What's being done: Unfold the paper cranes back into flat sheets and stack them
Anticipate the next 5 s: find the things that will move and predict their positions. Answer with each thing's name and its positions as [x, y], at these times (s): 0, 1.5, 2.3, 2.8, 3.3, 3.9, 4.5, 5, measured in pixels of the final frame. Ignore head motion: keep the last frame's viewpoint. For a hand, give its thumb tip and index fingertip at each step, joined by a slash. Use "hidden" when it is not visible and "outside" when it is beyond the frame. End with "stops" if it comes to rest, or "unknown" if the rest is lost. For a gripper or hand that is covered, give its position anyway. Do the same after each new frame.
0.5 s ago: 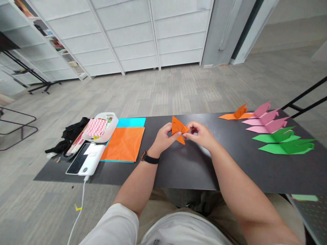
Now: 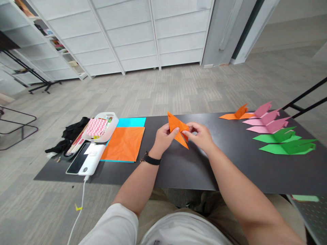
left hand: [179, 128]/[179, 127] [179, 128]/[178, 130] [181, 130]/[177, 123] [179, 129]/[174, 121] unknown
right hand: [182, 132]/[184, 130] [181, 132]/[181, 126] [189, 126]/[186, 122] [187, 130]/[185, 121] [189, 130]/[190, 130] [186, 129]/[185, 123] [188, 128]/[189, 129] [184, 129]/[182, 129]

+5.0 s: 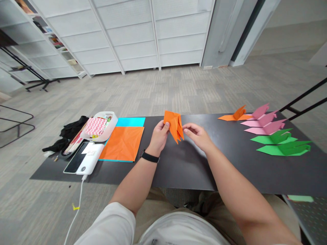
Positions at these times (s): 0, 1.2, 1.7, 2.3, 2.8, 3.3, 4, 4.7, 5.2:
orange origami paper: [174, 125] [180, 123] [187, 127] [183, 126] [173, 130] [179, 130] [182, 126] [187, 122] [184, 116]
left hand: [169, 122]/[172, 122] [168, 123]/[167, 125] [170, 124]/[169, 127] [175, 128]/[172, 122] [161, 119]/[163, 125] [165, 120]/[167, 124] [159, 118]/[157, 115] [180, 135]/[181, 137] [178, 129]/[175, 130]
right hand: [183, 130]/[182, 129] [194, 122]/[194, 125] [207, 117]/[210, 120] [197, 120]/[199, 122] [188, 132]/[188, 121] [198, 122]/[199, 117] [193, 125]/[194, 121] [198, 121]/[199, 118] [203, 117]/[203, 113]

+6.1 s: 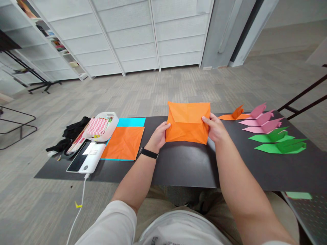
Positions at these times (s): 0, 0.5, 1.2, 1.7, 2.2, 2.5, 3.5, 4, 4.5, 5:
orange origami paper: [188, 122] [185, 133] [184, 136] [187, 136] [187, 137] [187, 137] [129, 130] [127, 146] [125, 143] [125, 143]
left hand: [172, 124]/[170, 125] [168, 130]/[167, 127] [181, 139]/[180, 130] [186, 136]/[187, 126] [183, 141]/[180, 128] [188, 155]/[188, 145] [105, 121]/[107, 124] [118, 141]/[118, 136] [136, 141]/[133, 135] [135, 143]/[131, 136]
right hand: [201, 118]/[201, 113] [193, 127]/[194, 124] [186, 133]/[186, 125] [189, 132]/[190, 123] [189, 132]/[191, 123] [197, 126]/[202, 115] [208, 122]/[215, 111] [203, 123]/[207, 113] [200, 125]/[199, 121] [200, 125]/[198, 121]

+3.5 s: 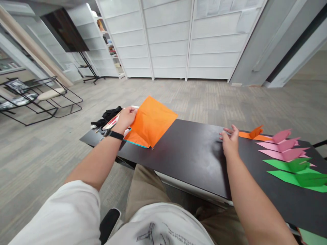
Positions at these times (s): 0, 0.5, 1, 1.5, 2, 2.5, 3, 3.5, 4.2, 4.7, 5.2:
orange origami paper: [151, 122] [146, 135] [145, 132] stops
orange origami paper: [254, 134] [254, 134] [254, 134] [254, 134] [254, 134] [251, 134] [200, 135] [192, 132] [194, 135] [194, 137] [198, 138]
left hand: [136, 111]/[137, 113] [140, 129]/[140, 126] [152, 134]/[151, 128] [151, 135]/[149, 129] [171, 123]/[173, 119] [194, 132]/[197, 130] [188, 124]/[189, 124] [190, 125]/[189, 127] [195, 130]/[193, 133] [196, 132]/[193, 133] [197, 135]/[194, 135]
right hand: [221, 133]/[231, 125] [216, 133]/[222, 126] [213, 134]/[212, 131] [212, 134]/[212, 131] [235, 133]/[236, 128] [246, 135]/[248, 131] [208, 131]/[203, 130] [198, 127]/[198, 126] [201, 126]/[201, 125] [202, 125]/[200, 128] [205, 124]/[204, 126]

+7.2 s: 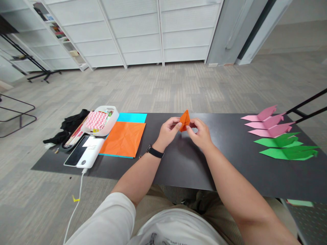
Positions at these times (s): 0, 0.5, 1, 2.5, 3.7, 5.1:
orange origami paper: [184, 121] [184, 121] [182, 122] [192, 129] [195, 127] [191, 129]
left hand: [182, 123]/[182, 123] [181, 123]/[181, 123] [180, 124]/[181, 122] [185, 130]/[185, 129] [189, 134]/[187, 131] [186, 133]/[190, 125]

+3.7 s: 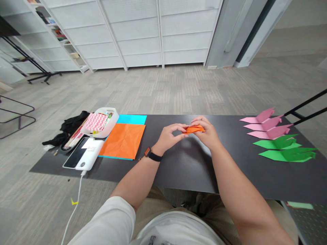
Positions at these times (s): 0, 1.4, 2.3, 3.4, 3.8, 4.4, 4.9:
orange origami paper: [194, 129] [190, 131] [184, 132] [182, 128] stops
left hand: [189, 136]/[186, 133] [185, 135]/[189, 126] [182, 130]/[184, 132] [184, 129]/[183, 124] [183, 127]/[182, 126] [179, 124]/[180, 122] [181, 126]/[180, 125]
right hand: [190, 129]/[189, 128] [190, 130]/[189, 130] [188, 131]/[184, 126] [190, 128]/[192, 128] [189, 129]/[189, 130] [186, 131]/[183, 121] [189, 128]/[186, 123]

